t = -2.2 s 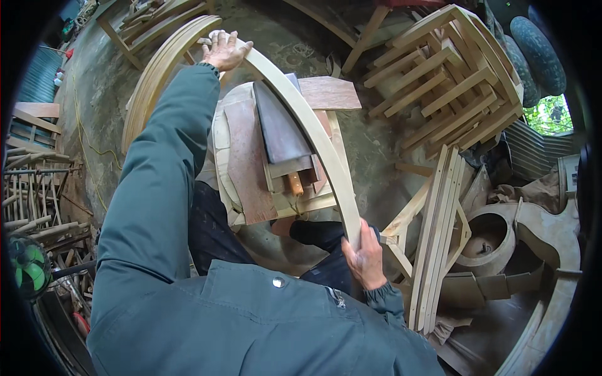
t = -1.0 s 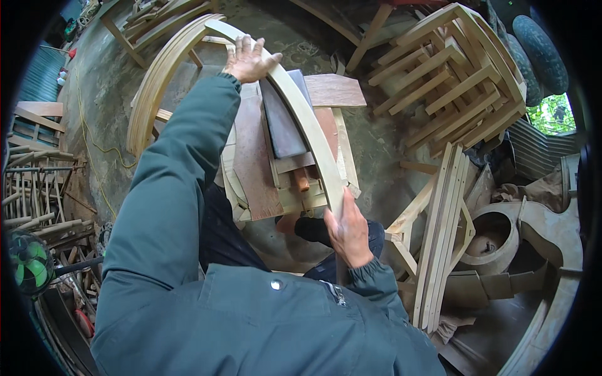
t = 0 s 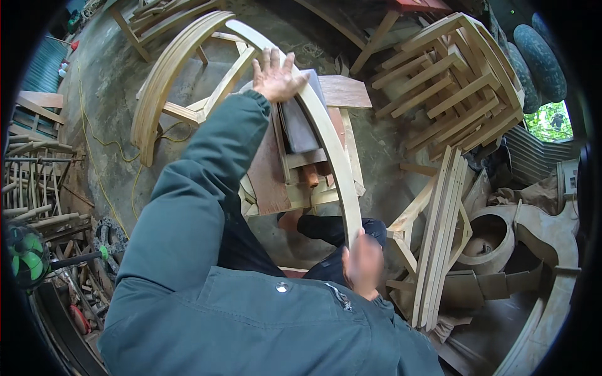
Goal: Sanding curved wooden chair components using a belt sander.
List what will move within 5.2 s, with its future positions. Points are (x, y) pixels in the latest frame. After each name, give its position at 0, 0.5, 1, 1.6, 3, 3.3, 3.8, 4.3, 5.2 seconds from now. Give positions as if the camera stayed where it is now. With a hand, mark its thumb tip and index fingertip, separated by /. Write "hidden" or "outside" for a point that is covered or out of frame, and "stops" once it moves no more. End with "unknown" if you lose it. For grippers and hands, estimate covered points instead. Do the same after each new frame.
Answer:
curved wooden slat: (318, 115) (299, 78) (280, 52) (315, 105) (358, 237) (337, 248) (323, 214) (312, 161) (309, 163)
left hand: (307, 75)/(289, 53) (270, 31)/(251, 16) (266, 22)/(245, 8) (317, 95)/(306, 69) (353, 238)/(347, 208) (331, 167)/(320, 134) (309, 119)/(296, 88) (291, 53)/(283, 34) (297, 73)/(288, 49)
right hand: (348, 252)/(364, 231) (329, 166)/(339, 139) (300, 102)/(306, 80) (347, 218)/(357, 192) (404, 334)/(413, 322) (386, 336)/(394, 332) (377, 316)/(385, 306) (360, 265)/(376, 247) (350, 270)/(354, 250)

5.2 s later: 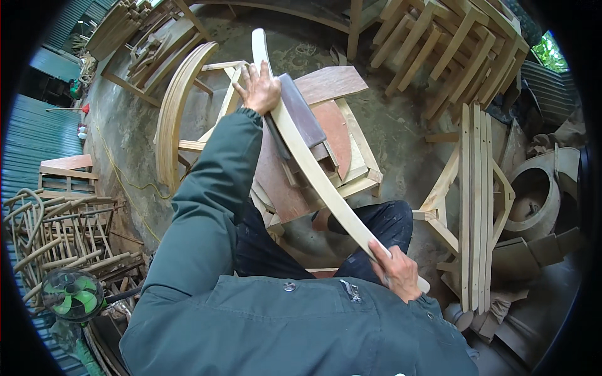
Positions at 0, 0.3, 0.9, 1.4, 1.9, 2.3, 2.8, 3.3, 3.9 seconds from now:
curved wooden slat: (307, 164) (300, 132) (308, 158) (277, 103) (261, 64) (234, 59) (327, 180) (467, 244) (472, 213)
left hand: (276, 81)/(261, 62) (282, 82)/(266, 62) (302, 116)/(282, 90) (275, 64)/(258, 45) (258, 37)/(249, 40) (230, 37)/(229, 40) (248, 54)/(262, 53) (334, 176)/(338, 161) (265, 202)/(269, 188)
right hand: (375, 264)/(372, 242) (344, 208)/(341, 179) (373, 256)/(369, 236) (323, 185)/(312, 162) (289, 114)/(278, 98) (280, 107)/(269, 83) (382, 256)/(390, 235) (444, 269)/(458, 262) (456, 230)/(475, 223)

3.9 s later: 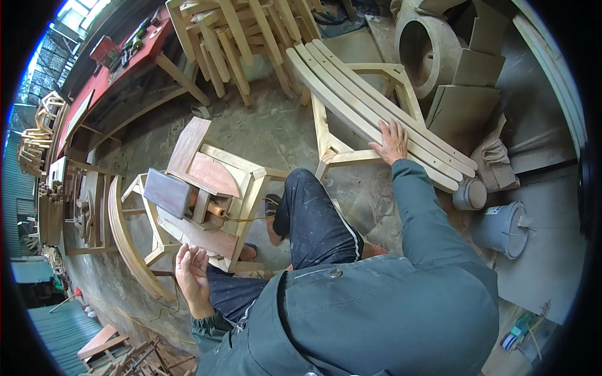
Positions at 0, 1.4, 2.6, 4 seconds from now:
curved wooden slat: (128, 246) (136, 252) (124, 223) (257, 234)
left hand: (186, 254)/(186, 244) (183, 286)/(181, 299) (172, 249)/(166, 246) (184, 190)/(167, 185)
right hand: (372, 143)/(381, 122) (374, 185)/(372, 169) (313, 202)/(309, 188) (377, 252)/(371, 234)

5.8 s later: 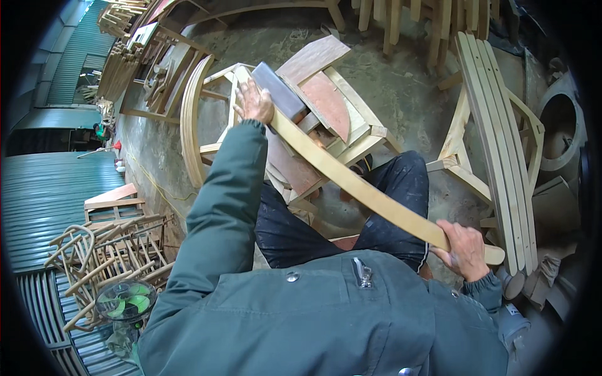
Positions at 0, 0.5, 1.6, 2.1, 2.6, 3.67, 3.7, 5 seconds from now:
curved wooden slat: (348, 181) (338, 176) (292, 108) (317, 152) (287, 119) (253, 74) (251, 74) (288, 105)
left hand: (268, 92)/(250, 80) (271, 96)/(252, 82) (260, 69)/(241, 60) (297, 109)/(272, 94) (260, 70)/(243, 60) (240, 45)/(235, 42) (239, 44)/(233, 40) (294, 91)/(272, 73)
right hand: (436, 254)/(444, 227) (439, 260)/(445, 230) (330, 151)/(318, 123) (414, 252)/(407, 230) (368, 207)/(355, 181) (287, 118)/(272, 102) (285, 116)/(270, 101) (343, 182)/(323, 164)

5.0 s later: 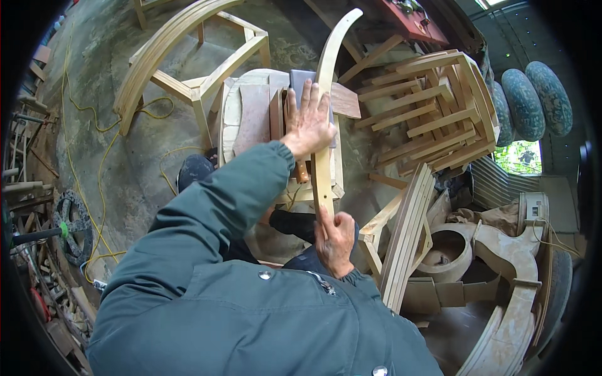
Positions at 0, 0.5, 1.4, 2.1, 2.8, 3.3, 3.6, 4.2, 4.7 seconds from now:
curved wooden slat: (322, 132) (318, 82) (306, 46) (323, 149) (318, 129) (308, 93) (313, 153) (309, 238) (310, 167)
left hand: (329, 123)/(324, 90) (329, 63)/(323, 39) (317, 34)/(308, 16) (332, 146)/(324, 111) (323, 97)/(316, 66) (310, 61)/(301, 34) (313, 83)/(307, 55) (309, 161)/(303, 126) (305, 66)/(300, 39)
right hand: (319, 224)/(322, 204) (310, 146)/(313, 125) (306, 98)/(307, 77) (324, 244)/(342, 220) (328, 218)/(340, 196) (324, 175)/(333, 152) (342, 263)/(343, 246) (349, 341)/(352, 326) (349, 279)/(355, 255)

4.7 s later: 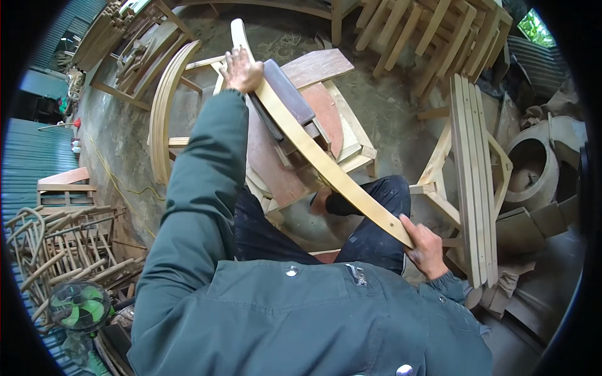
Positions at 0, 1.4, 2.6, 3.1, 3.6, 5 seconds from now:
curved wooden slat: (307, 148) (342, 205) (335, 195) (332, 195) (321, 151) (301, 92)
left hand: (258, 63)/(239, 47) (303, 136)/(272, 109) (281, 107)/(257, 86) (279, 106)/(255, 85) (264, 79)/(242, 65) (252, 45)/(241, 41)
right hand: (410, 246)/(402, 217) (414, 282)/(417, 266) (409, 268)/(407, 243) (399, 269)/(400, 248) (394, 231)/(392, 201) (325, 145)/(322, 105)

